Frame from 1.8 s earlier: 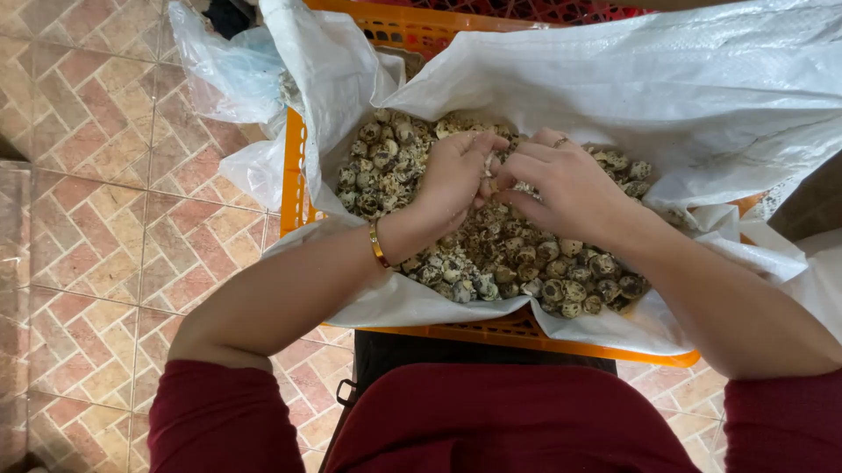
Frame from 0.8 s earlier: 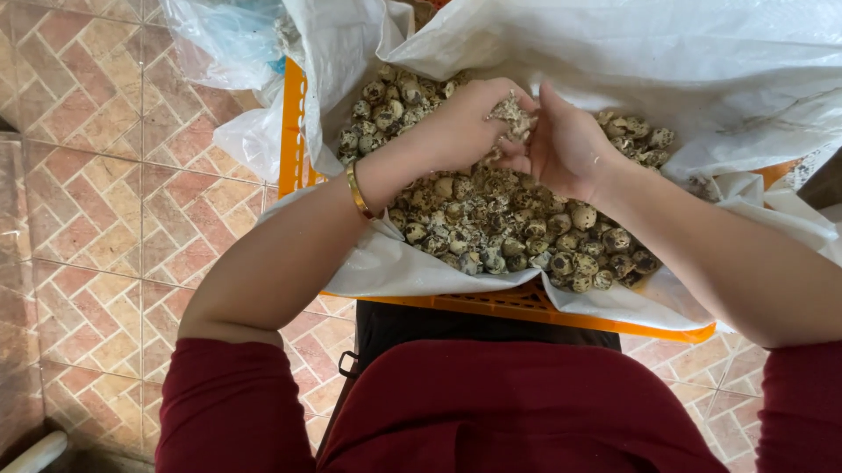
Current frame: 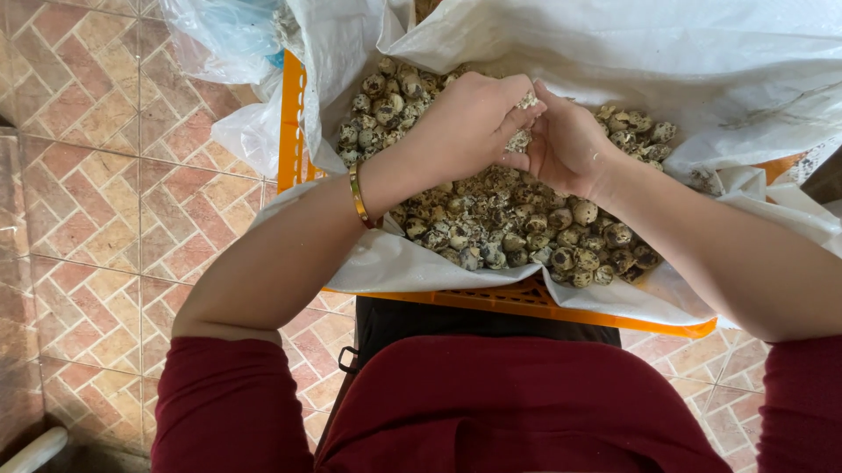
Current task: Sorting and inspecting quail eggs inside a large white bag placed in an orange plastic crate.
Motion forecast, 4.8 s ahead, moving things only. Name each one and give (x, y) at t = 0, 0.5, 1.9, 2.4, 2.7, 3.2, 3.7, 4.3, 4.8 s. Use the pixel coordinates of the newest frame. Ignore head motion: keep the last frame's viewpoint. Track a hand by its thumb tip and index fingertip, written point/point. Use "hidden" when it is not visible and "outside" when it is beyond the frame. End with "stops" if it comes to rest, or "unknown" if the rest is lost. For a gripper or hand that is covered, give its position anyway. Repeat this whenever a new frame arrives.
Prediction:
handful of crushed quail eggshells: (521, 129) (520, 139) (525, 152) (523, 144) stops
left hand: (536, 107)/(511, 124) (550, 105)/(502, 131) (521, 155)/(506, 148) (534, 103)/(508, 126) (499, 127)/(516, 129) (502, 156)/(510, 138) (525, 108)/(514, 113) (554, 115)/(517, 123) (541, 142)/(515, 133)
right hand: (532, 79)/(492, 91) (525, 84)/(487, 93) (532, 79)/(487, 100) (539, 78)/(497, 83) (540, 75)/(502, 81) (544, 75)/(500, 96) (541, 77)/(502, 75) (537, 68)/(500, 70) (542, 73)/(500, 103)

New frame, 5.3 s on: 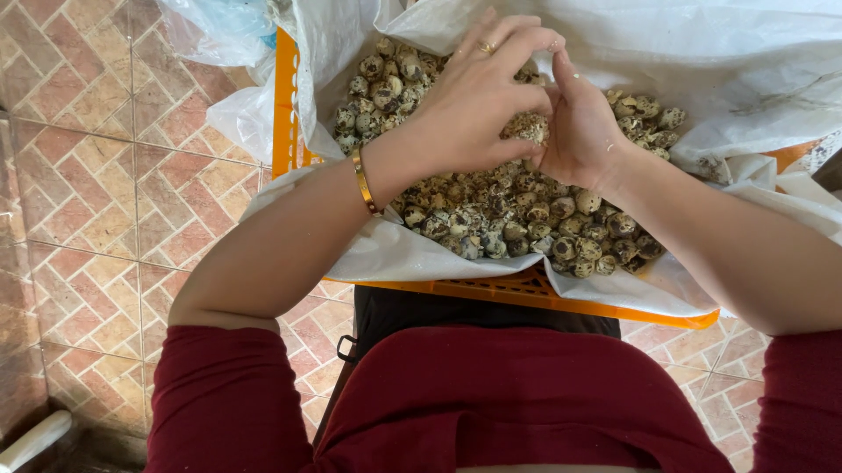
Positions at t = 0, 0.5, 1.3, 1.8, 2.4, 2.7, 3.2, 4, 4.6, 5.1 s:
pale quail egg: hidden hidden hidden hidden (545, 97) (568, 58) hidden hidden hidden hidden
handful of crushed quail eggshells: hidden hidden hidden hidden (506, 114) (502, 117) (487, 89) (582, 102) (573, 69) (600, 43)
left hand: (535, 153)/(531, 128) (561, 88)/(515, 97) (531, 53)/(521, 57) (532, 57)/(521, 60) (505, 58)/(548, 106) (520, 79)/(534, 109) outside/(527, 18) outside outside (525, 123)/(503, 152)
right hand: (555, 46)/(505, 61) (541, 53)/(510, 77) (560, 146)/(542, 140) (504, 185)/(501, 174) (514, 118)/(500, 88) (557, 82)/(555, 18) (507, 90)/(479, 77) (593, 54)/(567, 102) (562, 46)/(547, 54) (614, 11)/(595, 62)

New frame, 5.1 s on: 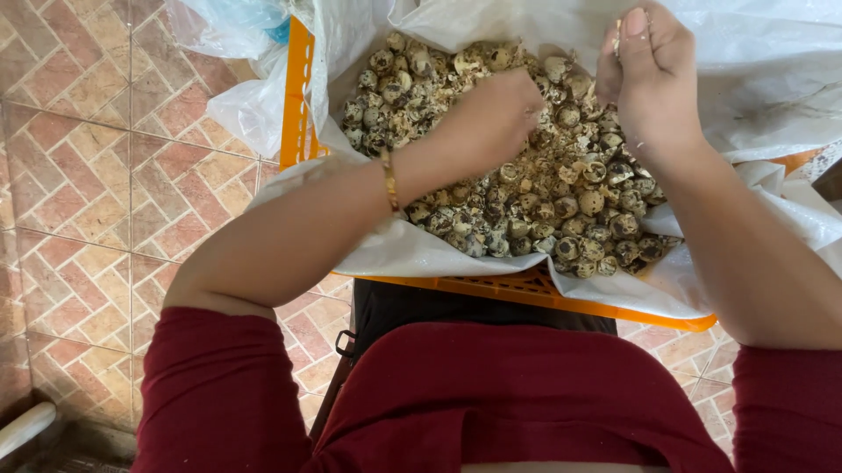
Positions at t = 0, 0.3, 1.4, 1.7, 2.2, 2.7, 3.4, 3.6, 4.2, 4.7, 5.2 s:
handful of crushed quail eggshells: (617, 42) (601, 35) hidden hidden hidden hidden hidden hidden hidden hidden hidden
handful of crushed quail eggshells: hidden hidden hidden hidden hidden hidden (581, 81) (578, 75) (567, 98) (584, 93) (572, 75)
left hand: (536, 121)/(513, 149) (503, 176)/(553, 155) (452, 133)/(450, 151) (451, 137)/(458, 131) (457, 113)/(463, 120) (446, 117)/(456, 126) (444, 127)/(465, 121) (473, 150)/(468, 119) (482, 132)/(487, 92) (482, 130)/(486, 90) (483, 138)/(476, 105)
right hand: (633, 10)/(610, 61) (605, 43)/(577, 21) (512, 127)/(534, 151) (503, 144)/(489, 133) (477, 199)/(442, 150) (528, 204)/(474, 201) (563, 97)/(548, 87) (557, 91)/(542, 88) (548, 91)/(528, 95) (584, 49)/(558, 96) (562, 86)/(536, 63)

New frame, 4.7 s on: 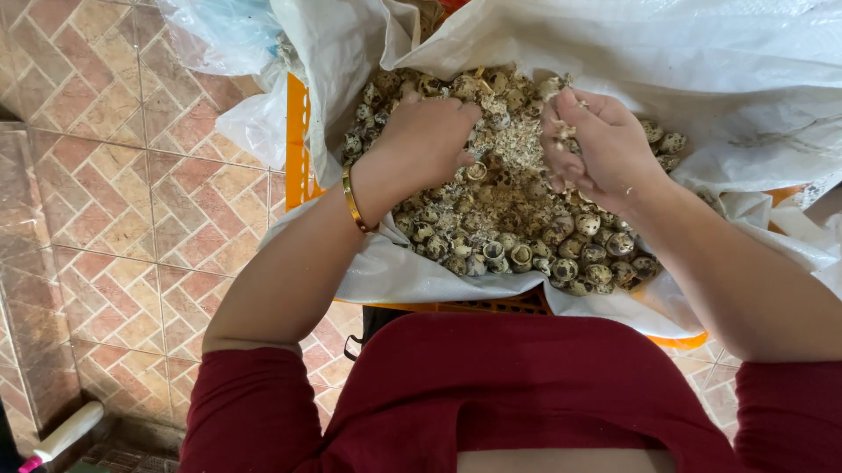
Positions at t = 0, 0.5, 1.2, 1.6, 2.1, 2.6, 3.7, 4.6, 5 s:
handful of crushed quail eggshells: (566, 129) (554, 110) (587, 104) (575, 105) (628, 100) (606, 79) hidden hidden hidden
left hand: (474, 157)/(476, 116) (475, 163)/(467, 131) (475, 162)/(464, 136) (480, 137)/(487, 148) (511, 179)/(501, 181) (498, 175)/(493, 178) (497, 177)/(501, 173) (471, 212)/(502, 174) (495, 201)/(511, 145)
right hand: (564, 87)/(541, 133) (545, 122)/(519, 99) (566, 99)/(566, 135) (577, 93)/(553, 106) (629, 91)/(591, 87) (612, 87)/(592, 49) (540, 177)/(529, 168) (549, 222)/(536, 180) (545, 210)/(513, 150)

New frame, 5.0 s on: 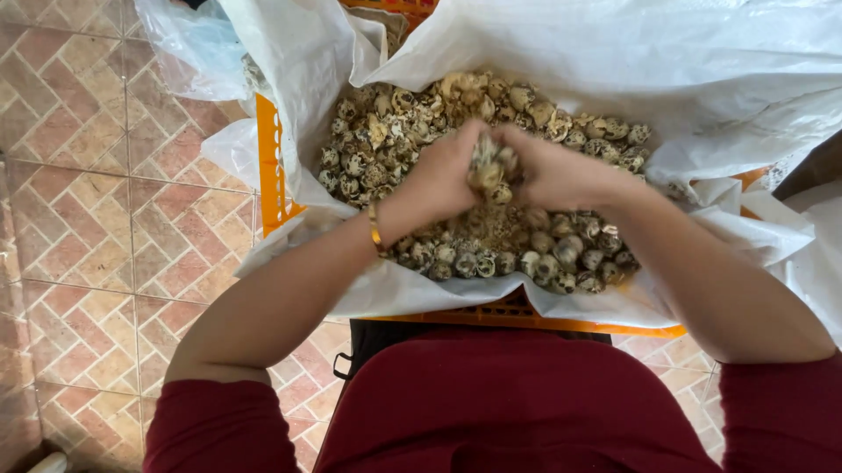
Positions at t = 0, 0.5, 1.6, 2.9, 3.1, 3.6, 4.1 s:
handful of crushed quail eggshells: (492, 166) (502, 141) (523, 125) (565, 92) (562, 101) (550, 95) (549, 98)
left hand: (477, 202)/(490, 145) (511, 171)/(489, 106) (495, 103)/(499, 115) (495, 141)/(487, 149) (436, 127)/(462, 94) (431, 141)/(439, 141) (456, 155)/(441, 121)
right hand: (525, 205)/(491, 148) (538, 100)/(538, 136) (501, 125)/(491, 123) (538, 101)/(518, 92) (536, 107)/(512, 99) (549, 102)/(514, 82) (536, 107)/(541, 148)

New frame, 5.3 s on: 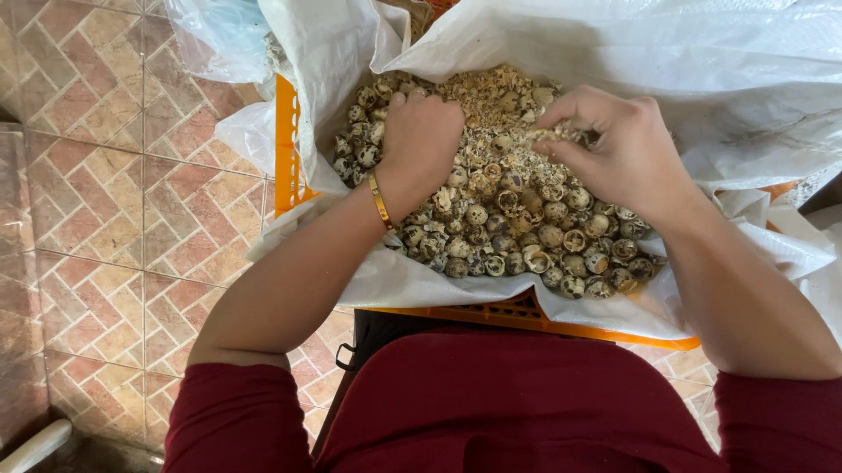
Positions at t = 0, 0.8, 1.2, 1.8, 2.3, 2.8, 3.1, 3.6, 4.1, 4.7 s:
handful of crushed quail eggshells: (563, 134) (579, 143) (575, 122) hidden hidden hidden hidden hidden hidden hidden
left hand: (430, 138)/(445, 141) (429, 135)/(449, 129) (430, 133)/(458, 118) (480, 120)/(496, 123) (481, 148)/(515, 115) (506, 175)/(510, 142) (479, 169)/(499, 155) (444, 155)/(466, 147) (486, 182)/(510, 95) (468, 173)/(498, 125)
right hand: (536, 142)/(539, 127) (534, 143)/(538, 148) (555, 128)/(543, 105) (553, 130)/(563, 140) (585, 112)/(594, 163) (565, 116)/(539, 99) (546, 129)/(553, 129) (573, 127)/(608, 167) (551, 127)/(560, 135) (574, 128)/(576, 156)

